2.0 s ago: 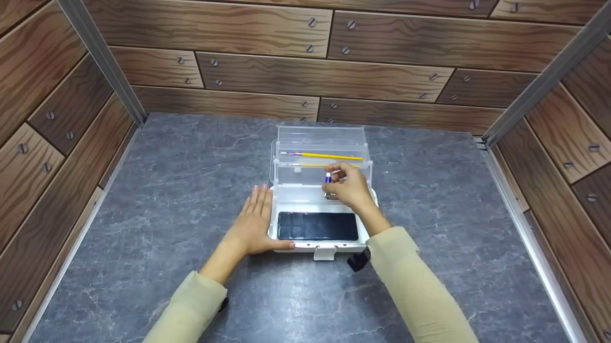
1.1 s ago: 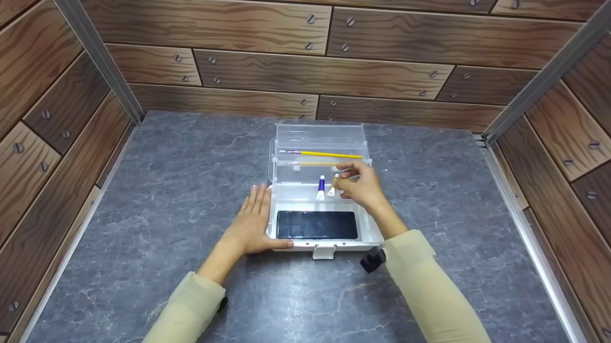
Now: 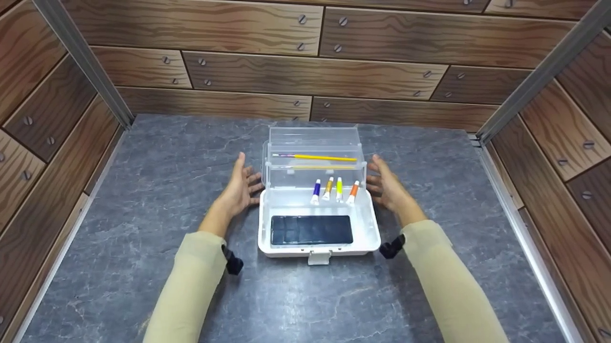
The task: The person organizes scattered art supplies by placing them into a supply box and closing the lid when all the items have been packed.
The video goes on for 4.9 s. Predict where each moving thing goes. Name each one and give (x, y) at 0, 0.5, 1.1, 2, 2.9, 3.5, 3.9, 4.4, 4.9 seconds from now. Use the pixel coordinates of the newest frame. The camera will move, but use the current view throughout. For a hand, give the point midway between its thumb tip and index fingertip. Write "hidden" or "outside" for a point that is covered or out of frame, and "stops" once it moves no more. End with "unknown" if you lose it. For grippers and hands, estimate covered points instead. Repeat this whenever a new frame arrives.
left hand: (260, 167) (270, 161) (283, 163) (283, 162) (281, 161) (280, 159) (281, 161) (280, 166) (277, 178)
right hand: (377, 166) (369, 165) (366, 166) (368, 165) (373, 164) (375, 165) (377, 166) (381, 174) (384, 188)

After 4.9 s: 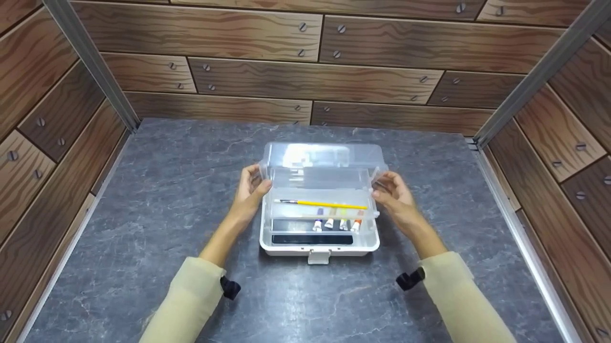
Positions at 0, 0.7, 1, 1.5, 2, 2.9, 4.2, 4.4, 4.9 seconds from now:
white supply box with clear lid: (320, 206) (321, 214) (321, 216) (321, 219) (321, 219) (322, 200) stops
left hand: (278, 177) (289, 196) (297, 210) (302, 226) (321, 236) (338, 223) stops
right hand: (382, 188) (383, 203) (379, 218) (377, 229) (384, 231) (378, 232) (341, 243) (342, 240) (353, 235)

